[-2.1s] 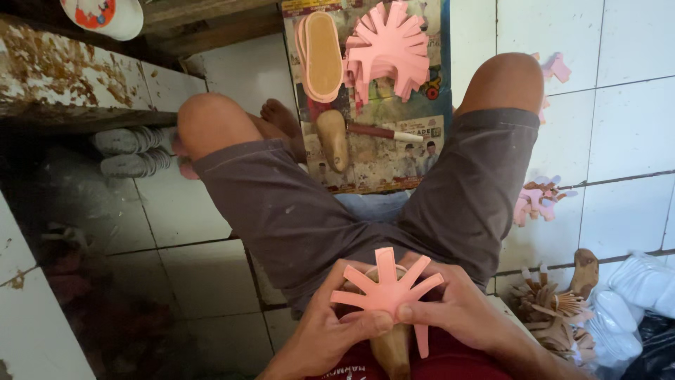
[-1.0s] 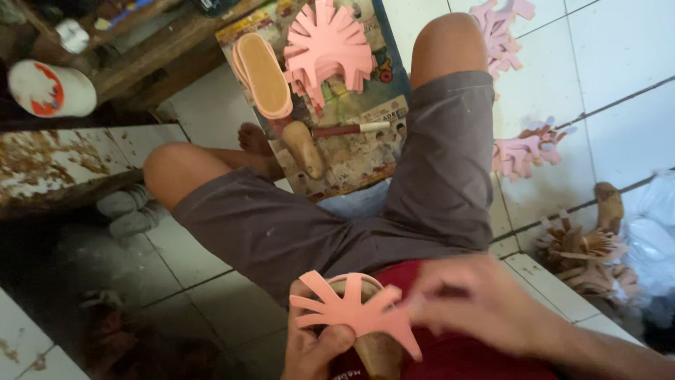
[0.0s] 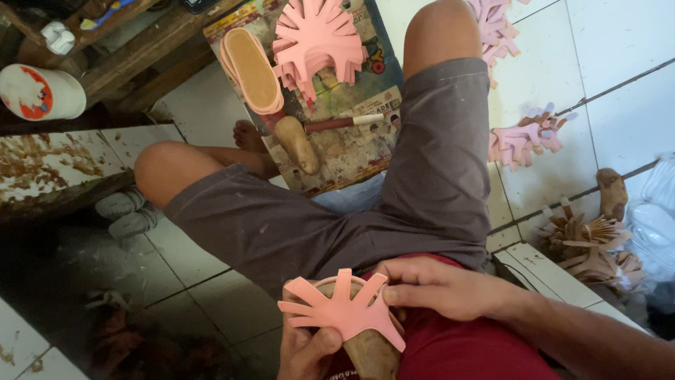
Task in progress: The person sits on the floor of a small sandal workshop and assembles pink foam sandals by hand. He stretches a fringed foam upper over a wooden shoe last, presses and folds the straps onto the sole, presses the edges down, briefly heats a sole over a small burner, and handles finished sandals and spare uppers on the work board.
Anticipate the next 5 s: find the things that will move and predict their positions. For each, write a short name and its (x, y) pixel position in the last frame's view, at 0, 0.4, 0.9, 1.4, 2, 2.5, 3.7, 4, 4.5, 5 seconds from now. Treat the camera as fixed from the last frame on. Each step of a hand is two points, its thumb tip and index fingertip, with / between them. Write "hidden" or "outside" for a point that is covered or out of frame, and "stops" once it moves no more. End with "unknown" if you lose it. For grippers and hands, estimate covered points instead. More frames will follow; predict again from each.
wooden shoe last with pink sandal upper: (351, 322) (346, 342) (336, 324) (371, 320) (390, 294) (336, 262) (414, 318) (418, 347) (369, 295) (365, 320)
left hand: (333, 330)/(320, 277) (337, 352)/(336, 297) (344, 335)/(340, 282) (355, 331)/(358, 275) (350, 283)/(362, 284) (318, 256)/(333, 238) (378, 303)/(389, 282) (394, 352)/(427, 322) (357, 309)/(328, 247) (363, 311)/(353, 279)
right hand: (388, 296)/(378, 305) (379, 315)/(371, 314) (364, 309)/(320, 226) (388, 315)/(358, 278) (412, 281)/(389, 251) (330, 260)/(321, 234) (447, 321)/(413, 282) (460, 352)/(443, 355) (388, 312)/(357, 232) (352, 278)/(362, 270)

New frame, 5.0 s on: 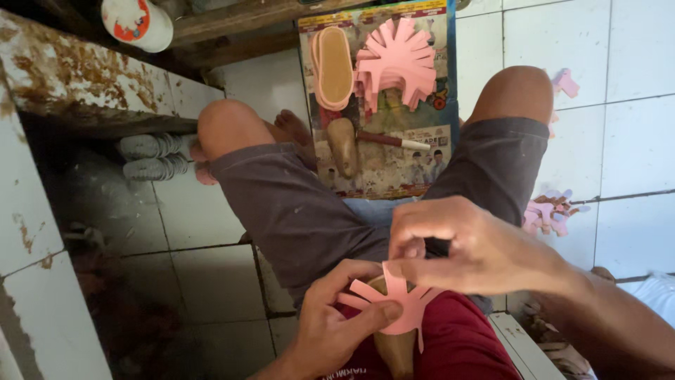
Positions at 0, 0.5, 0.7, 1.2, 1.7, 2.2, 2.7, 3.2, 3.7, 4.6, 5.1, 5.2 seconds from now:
wooden shoe last with pink sandal upper: (397, 316) (401, 322) (401, 325) (401, 322) (406, 334) (411, 345) (380, 320) (381, 330) (386, 322) (392, 326) (406, 316) (412, 311)
left hand: (393, 309)/(388, 278) (397, 322)/(382, 270) (398, 329)/(395, 288) (394, 332)/(390, 292) (401, 355)/(393, 313) (404, 363)/(397, 321) (362, 313)/(361, 281) (364, 331)/(367, 293) (377, 316)/(376, 284) (389, 334)/(386, 300) (406, 314)/(380, 266) (410, 322)/(390, 289)
right hand: (402, 271)/(410, 268) (396, 271)/(411, 278) (398, 274)/(409, 283) (415, 295)/(411, 273) (445, 337)/(419, 312) (435, 345)/(420, 324) (413, 289)/(405, 283) (397, 299)/(383, 287) (426, 291)/(388, 262) (404, 296)/(387, 287) (428, 316)/(405, 248) (429, 324)/(410, 272)

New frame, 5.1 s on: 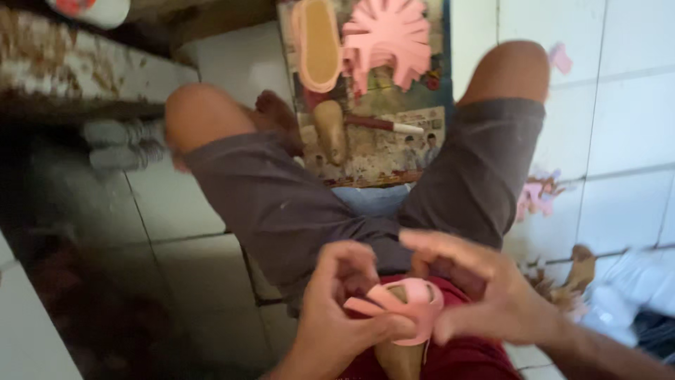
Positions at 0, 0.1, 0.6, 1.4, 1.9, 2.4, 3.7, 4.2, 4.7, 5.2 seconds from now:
wooden shoe last with pink sandal upper: (406, 320) (412, 313) (419, 333) (406, 325) (412, 346) (370, 256) (398, 146) (393, 131) (395, 127) (396, 122)
pink foam heel strap: hidden hidden hidden hidden hidden hidden hidden hidden (554, 178) (594, 169)
left hand: (407, 319)/(376, 266) (411, 326)/(388, 290) (402, 311)/(420, 271) (381, 297)/(387, 310) (402, 317)/(435, 276) (354, 245)/(360, 205) (412, 164)/(396, 116) (399, 154)/(396, 103) (403, 143)/(406, 93) (444, 144)/(426, 97)
right hand: (429, 319)/(404, 246) (429, 325)/(409, 272) (461, 333)/(433, 287) (436, 335)/(423, 220) (423, 356)/(427, 235) (407, 255)/(405, 194) (446, 189)/(453, 161) (557, 169)/(561, 169) (561, 174)/(578, 169) (623, 189)/(616, 179)

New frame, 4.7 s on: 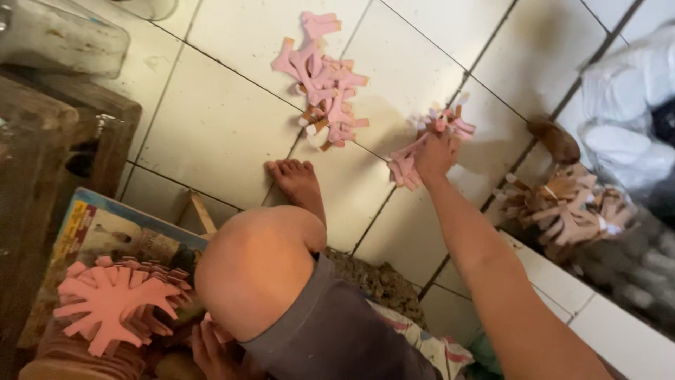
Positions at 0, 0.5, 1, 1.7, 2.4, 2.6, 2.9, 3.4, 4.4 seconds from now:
wooden shoe last with pink sandal upper: (220, 326) (216, 325) (216, 325) (216, 325) (216, 325) (216, 325) (216, 325) (203, 331) outside
pink foam heel strap: (420, 142) (400, 207) outside outside outside outside outside outside outside
left hand: (245, 323)/(185, 313) (237, 374)/(173, 365) outside outside outside outside outside (217, 334)/(169, 337) outside
right hand: (420, 133)/(430, 113) (444, 205)/(429, 197) outside outside outside outside outside outside outside

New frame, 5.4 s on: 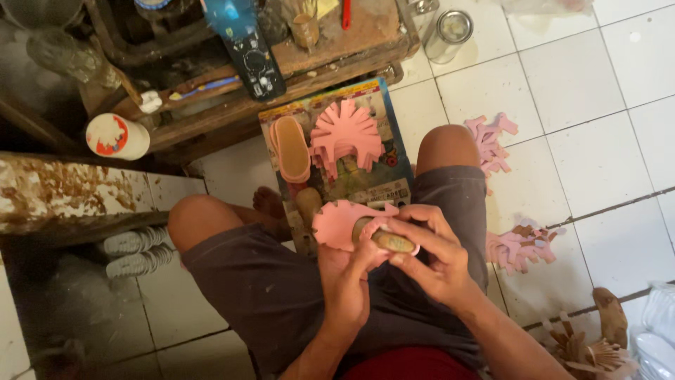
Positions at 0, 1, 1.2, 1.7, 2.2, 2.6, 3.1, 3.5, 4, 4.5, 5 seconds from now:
wooden shoe last with pink sandal upper: (356, 229) (345, 252) (345, 248) (336, 262) (333, 259) (341, 243) (360, 190) (329, 197) (259, 244) (263, 247) (265, 251)
pink foam heel strap: (388, 236) (375, 257) (375, 254) (362, 274) (360, 267) (369, 245) (379, 212) (313, 225) (262, 259) stops
left hand: (371, 234)/(379, 213) (357, 260)/(350, 231) (350, 255)/(343, 232) (362, 288)/(363, 254) (342, 279)/(327, 239) (364, 276)/(318, 235) (369, 229)/(356, 219) (314, 237)/(301, 227) (265, 249)/(256, 243) (263, 251)/(250, 249) (261, 252)/(250, 250)
right hand: (392, 256)/(394, 222) (372, 281)/(377, 243) (373, 275)/(376, 237) (364, 298)/(369, 262) (360, 296)/(364, 255) (369, 264)/(373, 228) (402, 207)/(385, 204) (348, 233)/(354, 211) (265, 246)/(252, 234) (254, 237)/(258, 231) (260, 242)/(251, 232)

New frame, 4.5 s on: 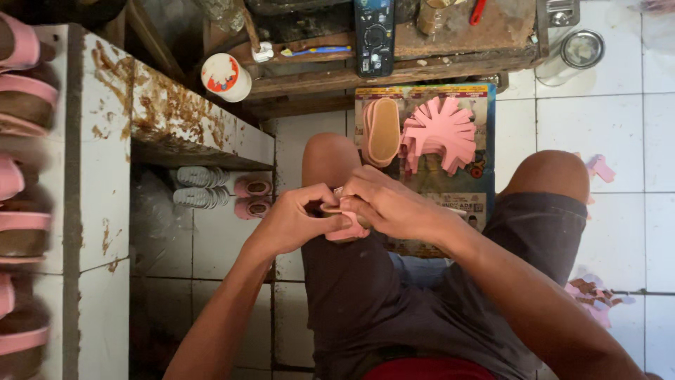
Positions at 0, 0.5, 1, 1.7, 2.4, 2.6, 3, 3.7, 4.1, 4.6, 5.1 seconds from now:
wooden shoe last with pink sandal upper: (346, 218) (347, 223) (345, 221) (363, 237) (369, 247) (385, 228) (380, 205) (400, 230) (418, 220) (363, 218) (369, 216)
pink foam heel strap: (347, 230) (347, 233) hidden hidden hidden (377, 258) (380, 211) (403, 252) (405, 251) hidden hidden
left hand: (346, 222)/(334, 216) (344, 223)/(334, 218) (347, 229)/(340, 225) (352, 267)/(344, 254) (351, 270)/(338, 264) (355, 257)/(347, 250) (352, 237)/(393, 218) (375, 241)/(414, 235) (397, 249)/(377, 242) (355, 236)/(340, 228) (352, 242)/(339, 233)
right hand: (346, 206)/(350, 202) (352, 212)/(345, 201) (346, 220)/(347, 205) (353, 262)/(358, 227) (361, 229)/(350, 210) (406, 218)/(375, 181) (367, 166)/(356, 180) (394, 212)/(417, 196) (431, 229)/(412, 182) (355, 205)/(347, 195) (357, 201)/(345, 186)

